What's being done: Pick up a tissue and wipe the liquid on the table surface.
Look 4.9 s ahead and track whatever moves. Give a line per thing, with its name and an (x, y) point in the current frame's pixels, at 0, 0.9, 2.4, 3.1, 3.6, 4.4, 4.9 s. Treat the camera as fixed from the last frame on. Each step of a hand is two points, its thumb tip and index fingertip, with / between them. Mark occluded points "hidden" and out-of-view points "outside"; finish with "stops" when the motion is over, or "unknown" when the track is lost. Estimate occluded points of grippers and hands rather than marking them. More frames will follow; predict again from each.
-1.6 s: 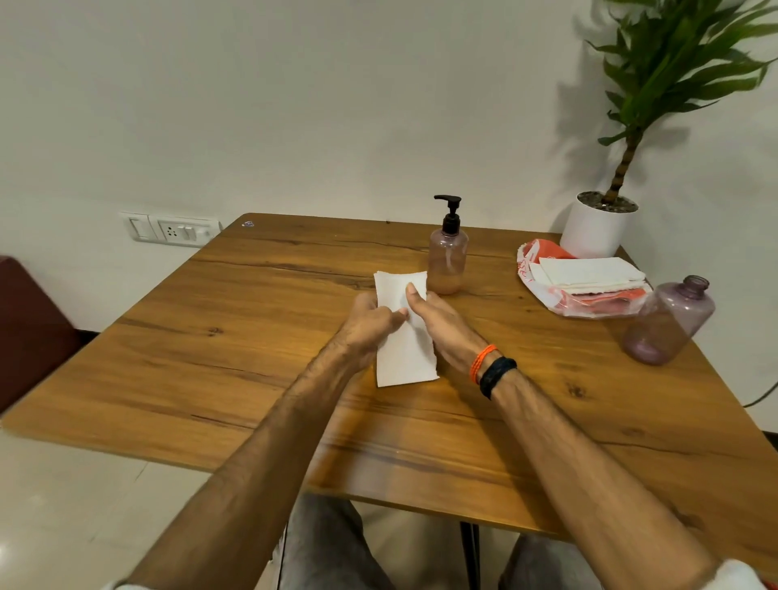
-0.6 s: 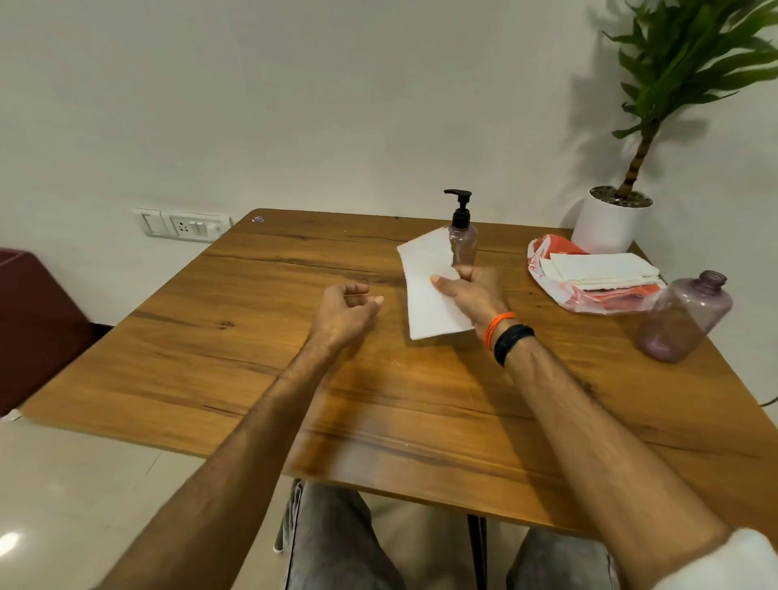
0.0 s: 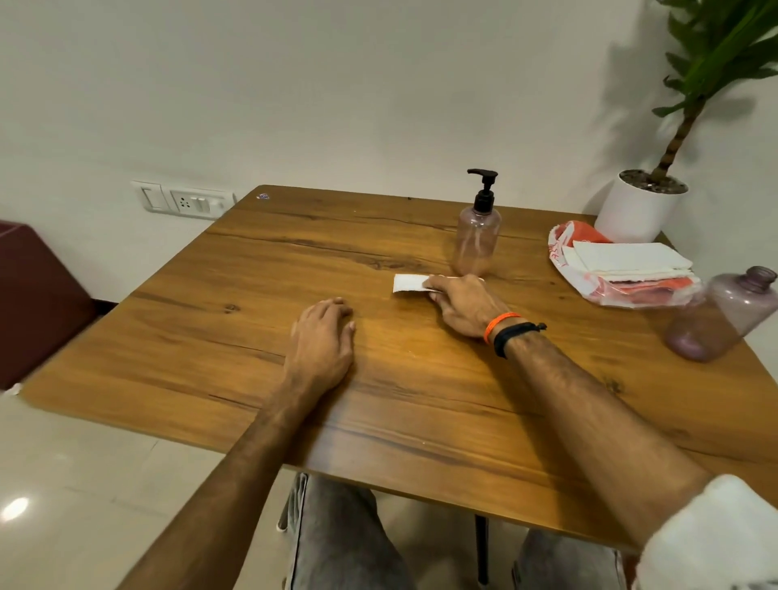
folded white tissue: (417, 283) (415, 337) (410, 302) (458, 346) (434, 355) (344, 439) (408, 357)
left hand: (349, 323)/(349, 308) (350, 323)/(348, 307) (349, 323)/(348, 308) (348, 330)/(348, 315) (330, 331)/(334, 315) (304, 330)/(314, 314) (317, 324)/(321, 310)
right hand: (435, 294)/(425, 285) (430, 353)/(406, 337) (451, 309)/(415, 292) (491, 368)/(458, 330) (432, 394)/(438, 343) (376, 440)/(341, 439) (413, 347)/(399, 336)

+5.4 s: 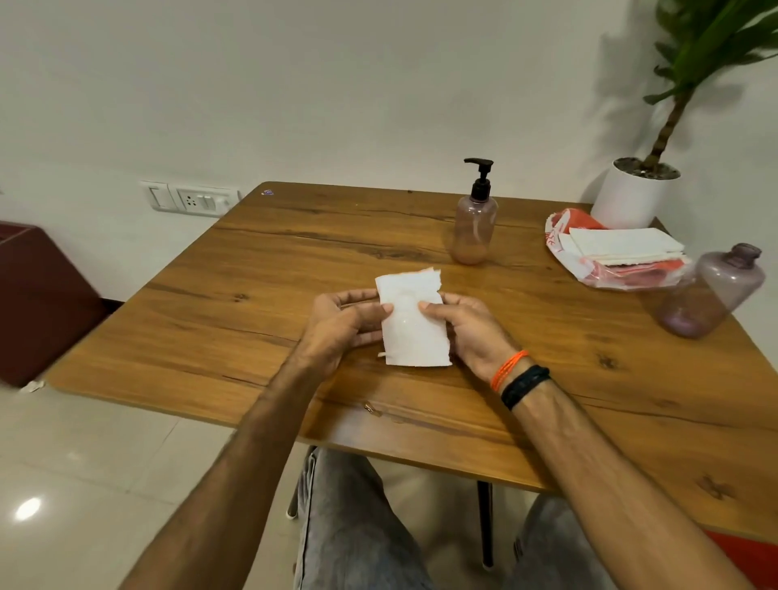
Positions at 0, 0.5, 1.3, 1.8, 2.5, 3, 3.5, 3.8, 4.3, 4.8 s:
folded white tissue: (412, 319) (418, 329) (421, 325) (451, 285) (415, 276) (402, 333) (400, 277) (393, 314) (422, 248) (417, 273)
left hand: (392, 308)/(381, 296) (387, 306)/(378, 277) (402, 309)/(377, 281) (348, 316)/(341, 295) stops
right hand: (420, 306)/(409, 298) (432, 312)/(421, 308) (410, 325)/(413, 311) (474, 291)/(451, 271) (415, 290)/(407, 276) (405, 327)/(403, 352) (397, 292)/(388, 275) (398, 330)/(372, 313) (432, 251)/(413, 252) (447, 290)/(407, 265)

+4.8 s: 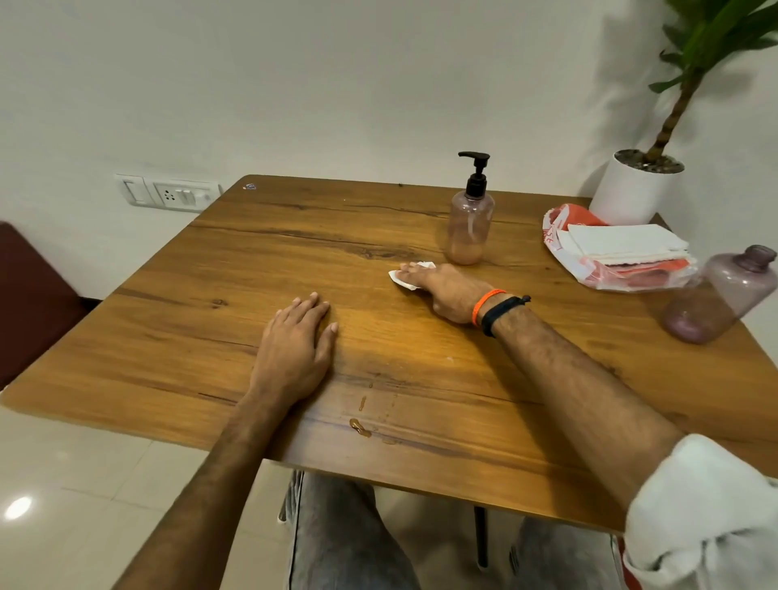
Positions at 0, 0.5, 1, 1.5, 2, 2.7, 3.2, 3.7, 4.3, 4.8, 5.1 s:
folded white tissue: (408, 274) (450, 293) (423, 283) (450, 282) (452, 336) (488, 277) (441, 288) (457, 279) (452, 284) (498, 279) (482, 274)
right hand: (441, 292)/(398, 266) (482, 313)/(442, 280) (453, 298)/(413, 273) (485, 301)/(442, 273) (479, 364)/(439, 315) (505, 295)/(492, 277) (453, 295)/(431, 271) (463, 302)/(447, 282) (465, 271)/(464, 261) (481, 268)/(502, 260) (500, 269)/(491, 257)

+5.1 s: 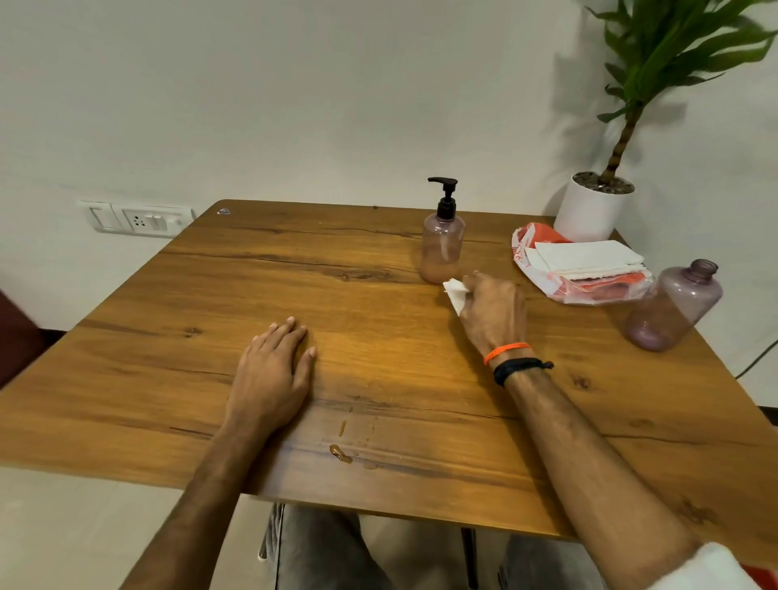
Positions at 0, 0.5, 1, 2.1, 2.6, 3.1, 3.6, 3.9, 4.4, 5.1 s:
folded white tissue: (456, 293) (440, 303) (357, 316) (414, 306) (336, 426) (338, 402) (381, 464) (345, 394) (360, 488) (363, 500)
left hand: (310, 349)/(303, 325) (309, 350)/(302, 326) (310, 351)/(302, 326) (302, 362)/(302, 339) (294, 379)/(296, 351) (288, 387)/(291, 357) stops
right hand: (472, 288)/(464, 277) (464, 311)/(449, 297) (378, 323)/(364, 311) (443, 320)/(407, 298) (363, 432)/(322, 411) (370, 401)/(326, 383) (406, 458)/(351, 447) (370, 406)/(329, 374) (392, 479)/(340, 465) (397, 519)/(328, 500)

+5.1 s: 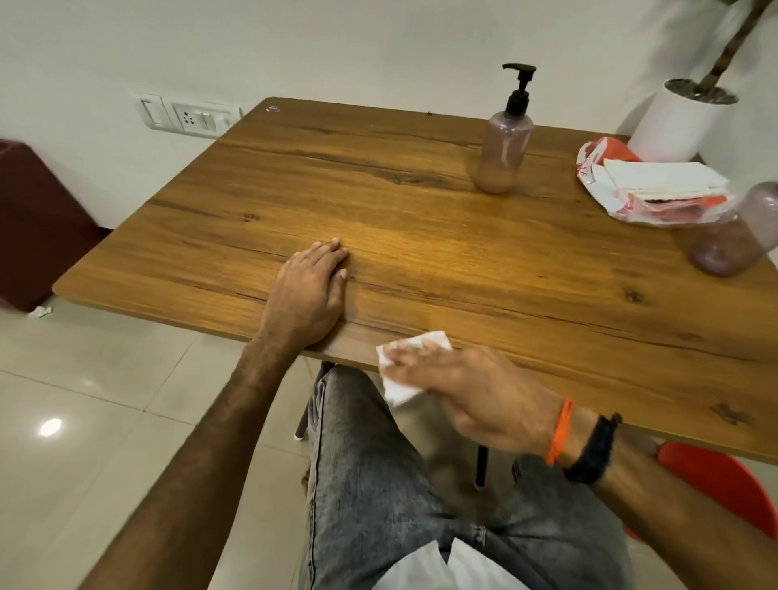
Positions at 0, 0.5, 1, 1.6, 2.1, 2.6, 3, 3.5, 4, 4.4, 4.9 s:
folded white tissue: (411, 365) (429, 265) (416, 374) (452, 329) (481, 312) (486, 300) (500, 271) (471, 273) (453, 362) (509, 262) (451, 392)
right hand: (440, 385)/(380, 360) (457, 269)/(421, 250) (460, 376)/(403, 354) (467, 349)/(426, 315) (485, 292)/(486, 262) (487, 350)/(471, 285) (505, 266)/(488, 253) (467, 290)/(459, 257) (467, 354)/(432, 348) (516, 277)/(500, 258) (463, 408)/(436, 386)

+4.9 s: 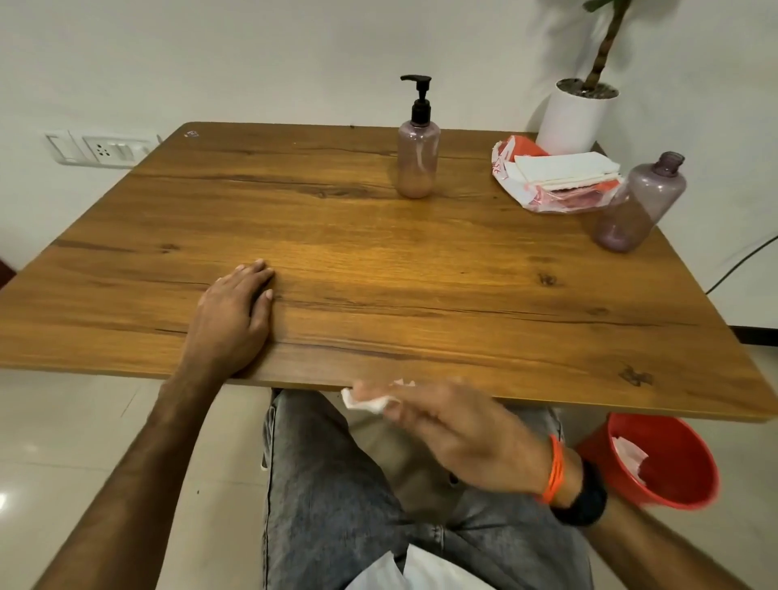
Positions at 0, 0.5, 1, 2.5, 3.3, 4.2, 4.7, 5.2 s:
folded white tissue: (374, 398) (413, 255) (346, 384) (319, 266) (324, 252) (362, 242) (323, 298) (351, 282)
right hand: (385, 412)/(362, 394) (416, 266)/(405, 255) (356, 401)/(338, 402) (322, 275)/(310, 270) (326, 238)/(323, 255) (365, 224)/(361, 248) (328, 315)/(302, 305) (357, 259)/(338, 272)

